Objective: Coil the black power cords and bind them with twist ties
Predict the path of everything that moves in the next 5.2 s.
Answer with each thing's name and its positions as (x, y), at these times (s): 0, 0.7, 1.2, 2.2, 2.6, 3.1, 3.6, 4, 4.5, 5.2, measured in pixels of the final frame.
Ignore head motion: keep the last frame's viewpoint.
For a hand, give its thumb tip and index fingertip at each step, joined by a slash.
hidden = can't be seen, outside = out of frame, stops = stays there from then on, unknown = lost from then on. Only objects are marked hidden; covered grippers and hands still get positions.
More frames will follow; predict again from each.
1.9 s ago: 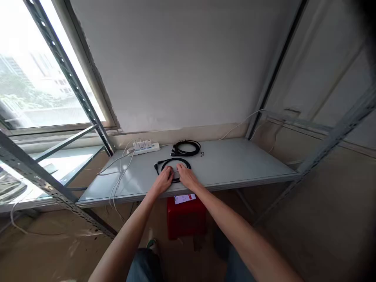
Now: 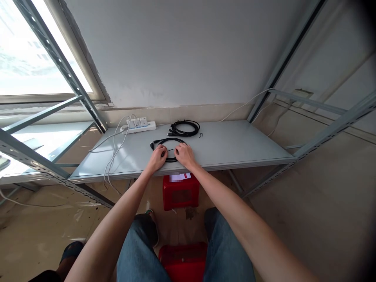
left hand: (167, 151)/(167, 155) (168, 151)/(168, 156) (174, 157)/(171, 158) (173, 157)/(172, 156) (173, 157)/(172, 157) (173, 156)/(173, 153) (172, 155)/(171, 157) (172, 156)/(170, 158) (171, 155)/(170, 156) (169, 154)/(170, 156)
right hand: (176, 149)/(176, 153) (179, 148)/(178, 152) (178, 148)/(177, 151) (175, 152)/(176, 156) (174, 151)/(174, 154) (175, 148)/(172, 150) (175, 152)/(169, 149) (173, 153)/(168, 146) (173, 152)/(170, 154) (172, 152)/(170, 155)

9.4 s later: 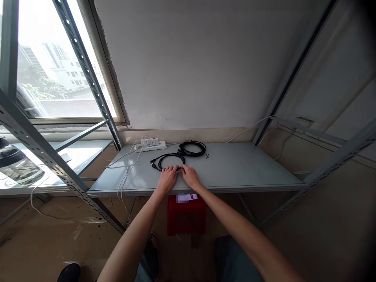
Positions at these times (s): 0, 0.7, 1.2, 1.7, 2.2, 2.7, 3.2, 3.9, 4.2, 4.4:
black twist tie: (179, 168) (175, 171) stops
right hand: (181, 169)/(180, 172) (176, 174)/(177, 171) (178, 171)/(174, 169) (178, 173)/(175, 164) (178, 172)/(176, 164) (181, 171)/(175, 165) (176, 172)/(168, 165) (173, 169)/(174, 163) (174, 169)/(174, 167) (174, 168)/(174, 167)

